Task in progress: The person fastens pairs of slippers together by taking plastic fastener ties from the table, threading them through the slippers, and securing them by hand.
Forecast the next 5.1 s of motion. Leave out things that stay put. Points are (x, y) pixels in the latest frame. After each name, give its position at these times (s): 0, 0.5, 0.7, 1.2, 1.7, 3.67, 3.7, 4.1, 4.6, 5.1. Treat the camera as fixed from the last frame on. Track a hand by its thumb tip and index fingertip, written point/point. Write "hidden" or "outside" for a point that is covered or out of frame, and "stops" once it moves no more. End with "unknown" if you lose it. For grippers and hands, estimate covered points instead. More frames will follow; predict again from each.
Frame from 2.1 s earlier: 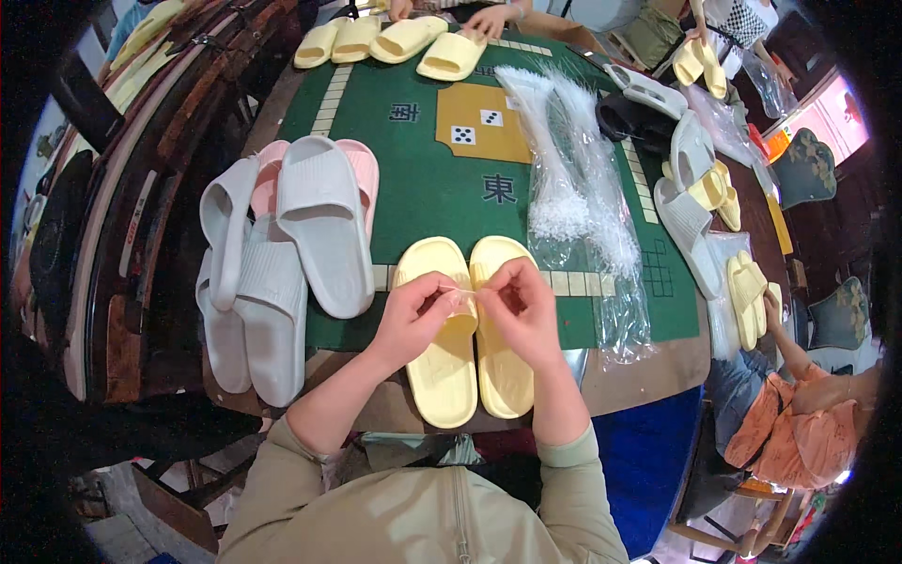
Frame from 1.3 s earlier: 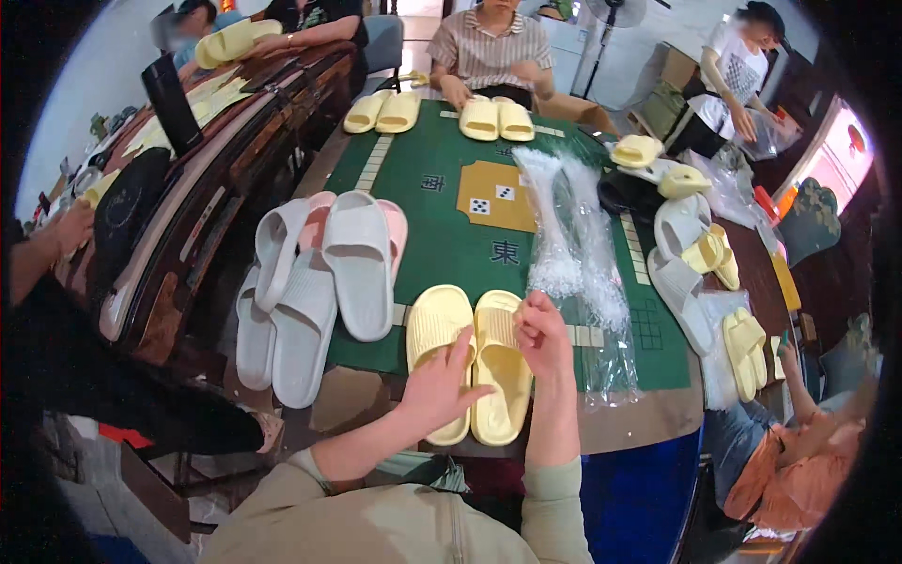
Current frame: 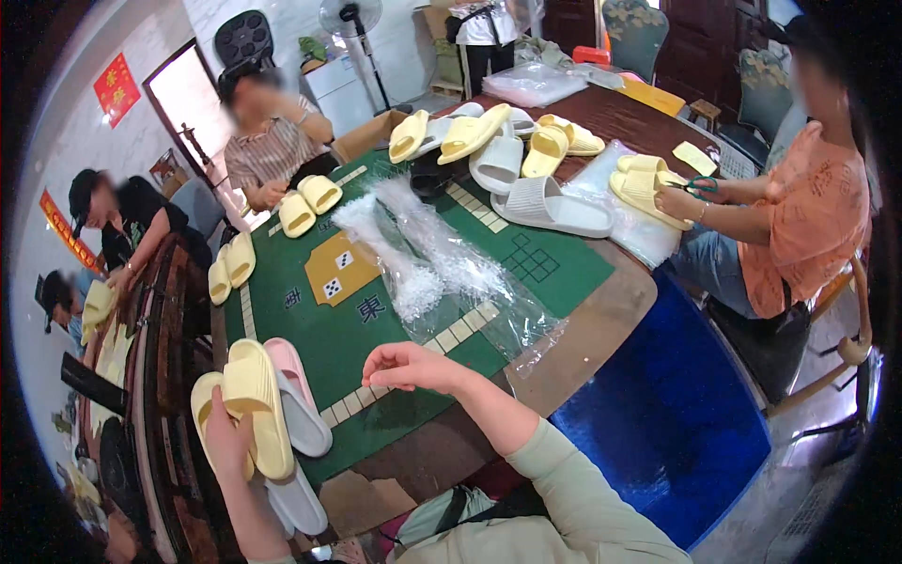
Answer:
pair of light gray slippers: (536, 197) (536, 197) (536, 197) (517, 206) (516, 209) (422, 407) stops
thin clear plastic fastener tie: hidden hidden hidden hidden hidden (391, 346) (391, 346) (378, 330) (382, 327) (386, 327)
left hand: (246, 418)/(215, 386) (382, 416)/(369, 390) (424, 408)/(415, 388) (409, 409)/(403, 399) (420, 409)/(411, 395) (375, 354)/(369, 353) (378, 350)/(374, 353) (375, 341)/(378, 338) stops
right hand: (371, 381)/(369, 379) (374, 359)/(374, 354) (461, 269)/(463, 260) (523, 220)/(536, 217) (527, 232)/(536, 229) (405, 346)/(407, 338) (405, 347)/(407, 340) (384, 327)/(387, 324) (386, 323)/(387, 325) (389, 322)/(390, 324)

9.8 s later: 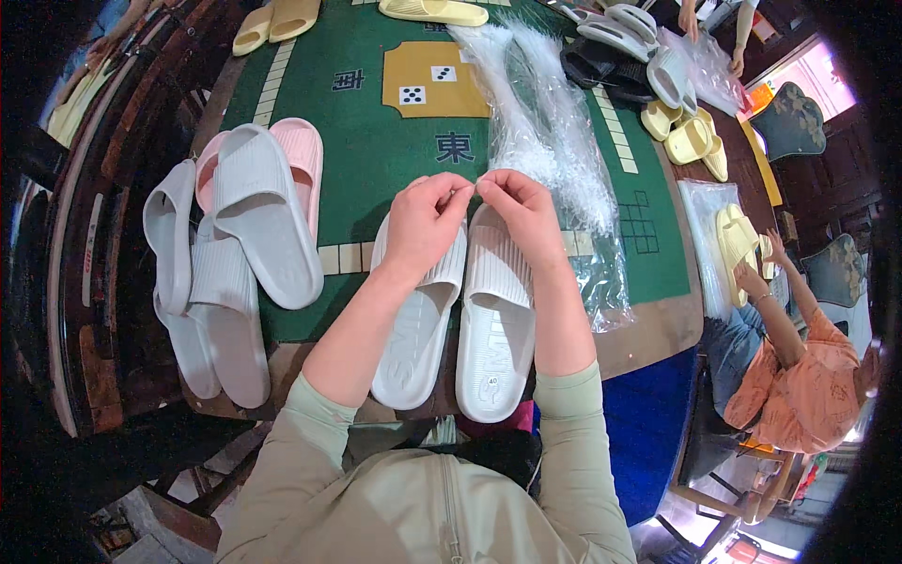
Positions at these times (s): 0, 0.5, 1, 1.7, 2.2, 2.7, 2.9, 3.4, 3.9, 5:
pair of light gray slippers: (465, 310) (465, 310) (465, 310) (455, 300) (319, 290) (199, 253) (202, 256) (206, 261) (214, 264) (214, 264)
left hand: (468, 193)/(465, 193) (465, 201)/(462, 201) (458, 201)/(453, 188) (455, 297)/(432, 243) (308, 309)/(274, 257) (186, 252)/(142, 209) (202, 258)/(132, 212) (214, 305)/(137, 251) (449, 285)/(446, 235) (420, 266)/(408, 237)
right hand: (484, 186)/(480, 186) (481, 196)/(478, 197) (478, 186)/(475, 185) (484, 180)/(480, 179) (505, 173)/(494, 181) (400, 242)/(408, 243) (400, 241)/(409, 243) (396, 245)/(402, 246) (404, 225)/(407, 228) (683, 89)/(668, 87)

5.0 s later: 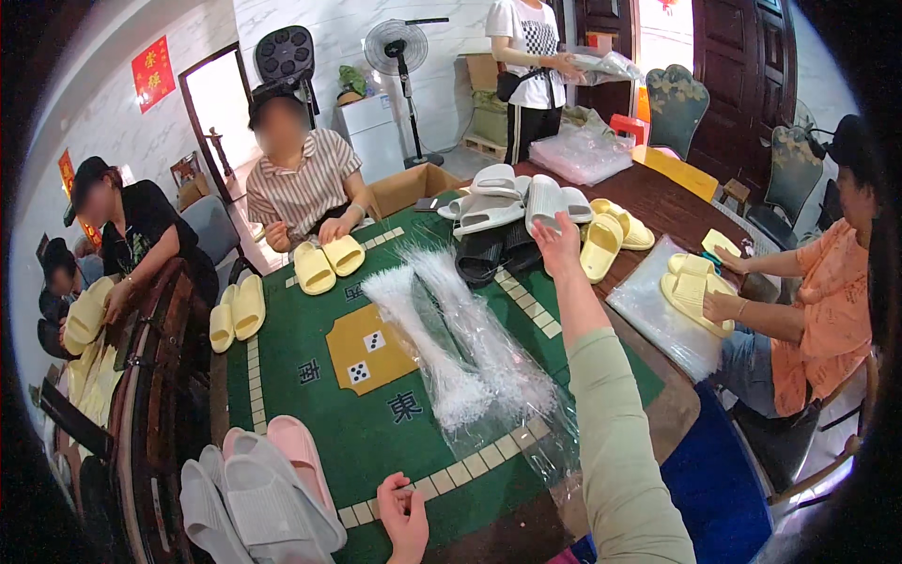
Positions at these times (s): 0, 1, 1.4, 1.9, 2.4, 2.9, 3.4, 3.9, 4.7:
pair of light gray slippers: (541, 204) (579, 199) (423, 451) (416, 524) (434, 530) (447, 520) (445, 532) (433, 519) (433, 514)
left hand: (419, 493)/(400, 477) (427, 482)/(414, 466) (398, 560)/(337, 539) outside (401, 530)/(357, 499) (413, 524)/(421, 500) (410, 532)/(409, 521) (390, 459)/(406, 452) (407, 483)/(395, 448)
right hand: (563, 209)/(555, 213) (630, 179)/(621, 173) (561, 363)/(534, 355) (378, 480)/(381, 469) (475, 539)/(451, 506) (469, 503)/(453, 481) (475, 504)/(467, 483) (462, 506)/(446, 466) (409, 470)/(397, 463)

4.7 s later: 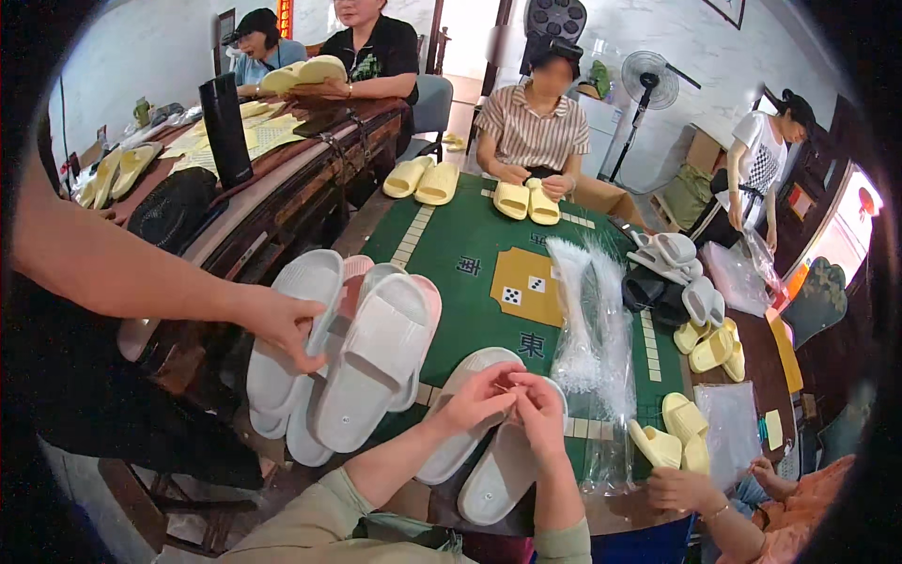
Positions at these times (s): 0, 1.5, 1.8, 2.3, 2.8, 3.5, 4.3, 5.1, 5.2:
left hand: (512, 398)/(523, 366) (501, 390)/(505, 384) (505, 394)/(511, 385) (509, 396)/(513, 386) (504, 382)/(507, 380) (505, 392)/(503, 395) (503, 391)/(505, 398) (502, 399)/(498, 405) (502, 398)/(498, 405)
right hand: (516, 390)/(511, 379) (523, 385)/(521, 386) (523, 390)/(514, 386) (513, 395)/(511, 394) (514, 393)/(515, 394) (514, 395)/(514, 396) stops

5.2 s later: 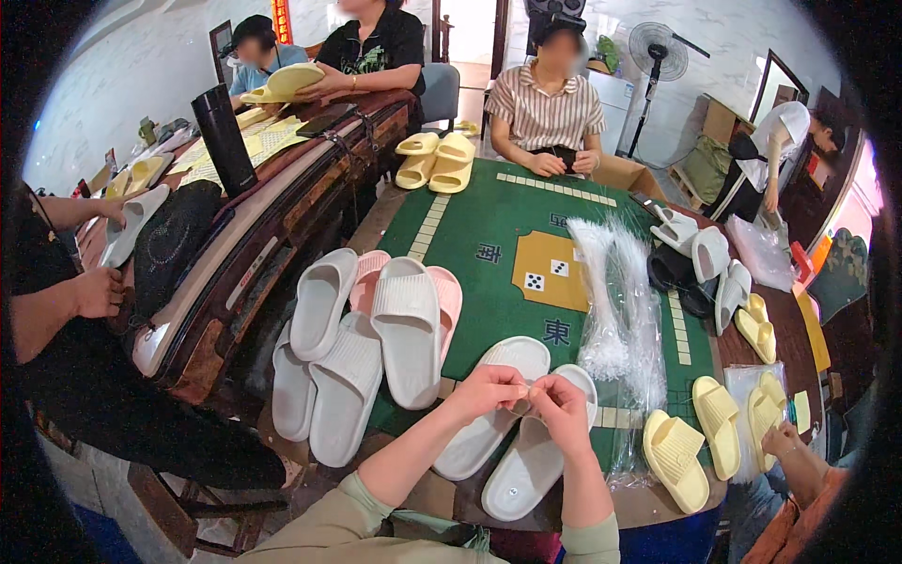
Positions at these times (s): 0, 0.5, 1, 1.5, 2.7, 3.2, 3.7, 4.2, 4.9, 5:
left hand: (525, 391)/(521, 397) (525, 387)/(524, 392) (521, 378)/(521, 382) (527, 380)/(529, 377) (525, 376)/(527, 376) (526, 378)/(530, 365) (525, 381)/(527, 367) (518, 376)/(519, 364) (522, 411)/(532, 378) (525, 412)/(533, 376)
right hand: (533, 390)/(532, 392) (534, 394)/(548, 390) (533, 389)/(549, 389) (536, 394)/(550, 391) (536, 390)/(538, 389) (536, 391)/(540, 390) (537, 389)/(538, 390) (537, 381)/(535, 386) (547, 380)/(545, 382) (551, 386)/(553, 386)

